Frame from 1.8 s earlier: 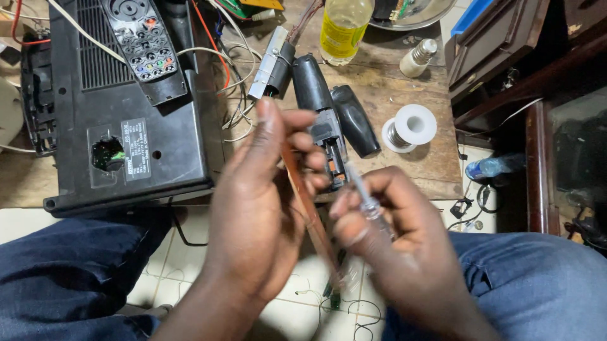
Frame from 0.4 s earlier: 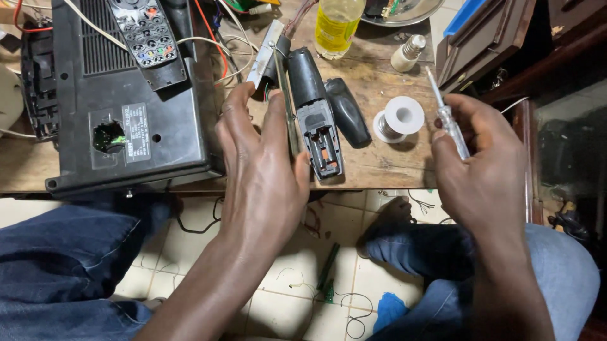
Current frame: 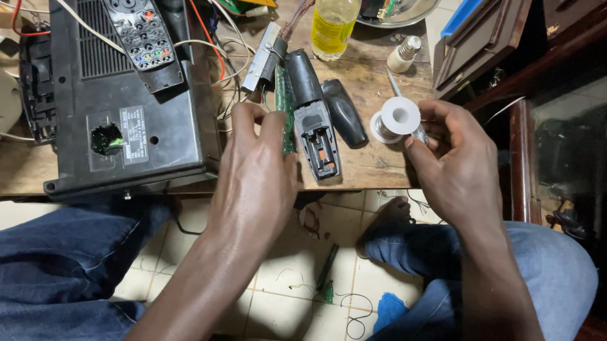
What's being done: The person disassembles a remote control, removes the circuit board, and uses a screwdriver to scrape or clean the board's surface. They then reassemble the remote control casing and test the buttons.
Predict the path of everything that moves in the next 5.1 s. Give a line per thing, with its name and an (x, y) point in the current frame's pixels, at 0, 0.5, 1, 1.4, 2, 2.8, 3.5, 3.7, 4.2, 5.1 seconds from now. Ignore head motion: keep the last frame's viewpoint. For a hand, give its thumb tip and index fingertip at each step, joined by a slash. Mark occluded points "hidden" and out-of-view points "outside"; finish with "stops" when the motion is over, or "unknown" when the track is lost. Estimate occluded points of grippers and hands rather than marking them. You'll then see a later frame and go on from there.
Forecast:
long green and brown circuit board: (285, 112) (282, 113) (285, 117) (286, 114) (277, 127) (284, 122) stops
clear-handled tester screwdriver: (414, 118) (398, 93) stops
black Vitron remote control: (312, 115) (312, 115) (312, 115) (312, 115) (312, 115) (312, 115) (314, 113) (315, 113) (313, 105) (133, 52)
left hand: (285, 163)/(284, 125) (289, 155)/(280, 154) (332, 189)/(301, 204) (321, 190)/(317, 187) (309, 220)/(323, 190) (335, 195)/(344, 177) (296, 185)/(293, 181) (275, 170)/(287, 148) (266, 154)/(277, 143) (101, 49)/(173, 56)
right hand: (412, 139)/(416, 109) (417, 139)/(421, 107) (394, 136)/(395, 134) (363, 157)/(362, 153) (353, 180)/(355, 181) (372, 186)/(380, 192) (318, 173)/(341, 140) (321, 169)/(343, 141) (336, 163)/(341, 138) (319, 173)/(320, 160)

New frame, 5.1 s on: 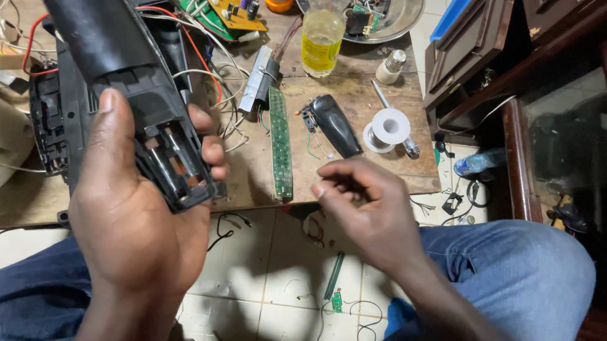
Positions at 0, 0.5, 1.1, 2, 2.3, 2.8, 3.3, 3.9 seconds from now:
black Vitron remote control: (138, 95) (247, 134) (278, 158) (334, 201) (325, 229) (292, 263) (290, 272) (318, 230)
left hand: (111, 101)/(174, 98) (198, 140)/(279, 145) (248, 153)/(305, 165) (339, 242)/(317, 222) (323, 247)/(313, 242) (297, 256)/(311, 247) (300, 254)/(308, 246) (344, 277)/(331, 260)
right hand: (316, 190)/(316, 177) (306, 196)/(303, 183) (322, 182)/(318, 172) (353, 190)/(343, 173) (317, 241)/(315, 213) (280, 277)/(286, 249) (268, 293)/(278, 259) (303, 212)/(303, 194)

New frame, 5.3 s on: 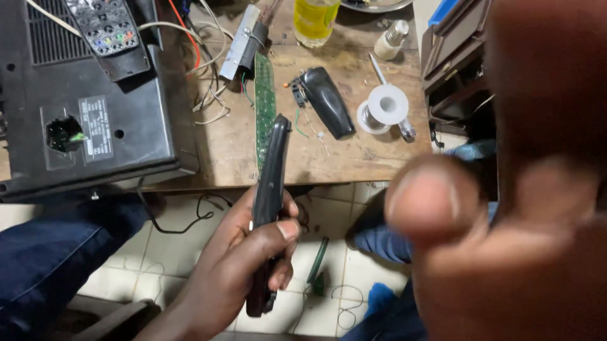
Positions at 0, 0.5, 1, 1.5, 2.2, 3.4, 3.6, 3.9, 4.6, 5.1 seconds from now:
black Vitron remote control: (268, 213) (269, 211) (270, 205) (243, 191) (191, 142) (190, 155) (188, 154) (189, 154) (187, 153) (192, 157)
left hand: (290, 224)/(294, 214) (293, 223)/(294, 214) (284, 218)/(306, 196) (216, 165)/(282, 175) (137, 114)/(219, 123) (138, 122)/(213, 123) (136, 123)/(212, 122) (138, 122)/(212, 125) (214, 171)/(209, 136) (213, 151)/(214, 143)

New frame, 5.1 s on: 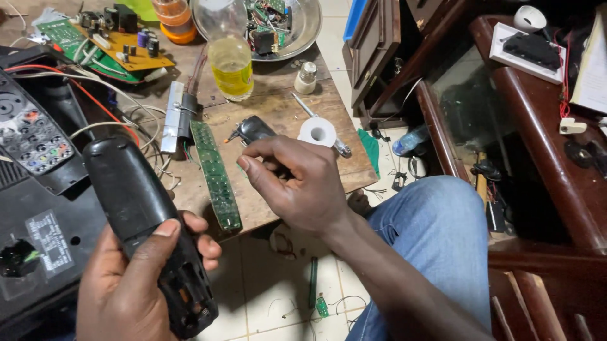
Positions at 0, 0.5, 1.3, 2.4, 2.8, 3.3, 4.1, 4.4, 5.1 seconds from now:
black Vitron remote control: (152, 235) (151, 239) (168, 241) (233, 236) (239, 240) (229, 248) (227, 265) (237, 262) (231, 266)
left hand: (171, 223)/(170, 215) (171, 226)/(169, 222) (191, 221)/(190, 217) (248, 233)/(259, 235) (225, 226)/(261, 225) (256, 241)/(246, 224) (213, 228)/(257, 239) (234, 232)/(262, 241) (225, 229)/(259, 232)
right hand: (243, 161)/(246, 161) (258, 150)/(258, 146) (292, 120)/(293, 121) (262, 150)/(249, 163) (253, 195)/(249, 170) (239, 201)/(256, 195) (243, 194)/(239, 176) (244, 201)/(242, 191) (249, 198)/(236, 188)

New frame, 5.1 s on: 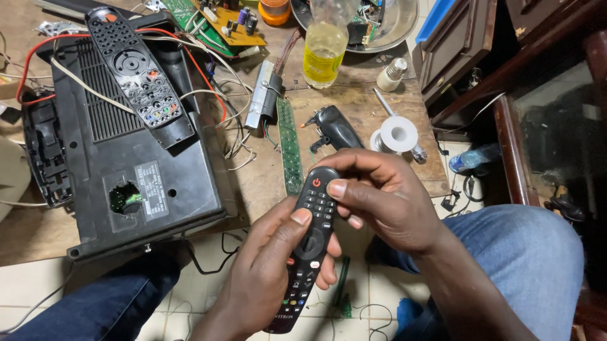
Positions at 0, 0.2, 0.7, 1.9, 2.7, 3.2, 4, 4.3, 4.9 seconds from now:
black Vitron remote control: (303, 249) (307, 247) (306, 246) (307, 241) (322, 213) (319, 217) (316, 221) (319, 229) (274, 192)
left hand: (307, 213)/(335, 222) (310, 214)/(333, 223) (308, 210)/(334, 221) (310, 210)/(330, 224) (321, 223)/(338, 211) (324, 220)/(331, 222) (328, 235)/(319, 242) (311, 225)/(328, 235) (302, 203)/(286, 208)
right hand: (332, 187)/(317, 174) (330, 187)/(320, 175) (325, 199)/(314, 174) (313, 198)/(314, 176) (341, 167)/(340, 147) (340, 172)/(333, 153) (339, 183)/(326, 162) (340, 181)/(327, 159) (329, 170)/(321, 161)

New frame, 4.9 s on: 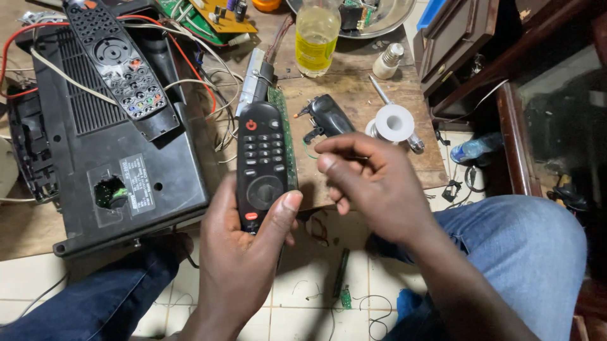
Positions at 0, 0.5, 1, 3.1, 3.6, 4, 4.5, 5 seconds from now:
long green and brown circuit board: (288, 142) (284, 129) (292, 145) (348, 144) (342, 147) (335, 152) (324, 157) (289, 183)
black Vitron remote control: (263, 185) (271, 190) (263, 196) hidden hidden hidden (109, 184) (150, 177)
right hand: (320, 161)/(313, 153) (301, 200)/(292, 174) (310, 171)/(308, 145) (353, 149)/(344, 145) (348, 151)/(334, 147) (336, 157)/(328, 158) (329, 165)/(328, 169) (303, 199)/(300, 200)

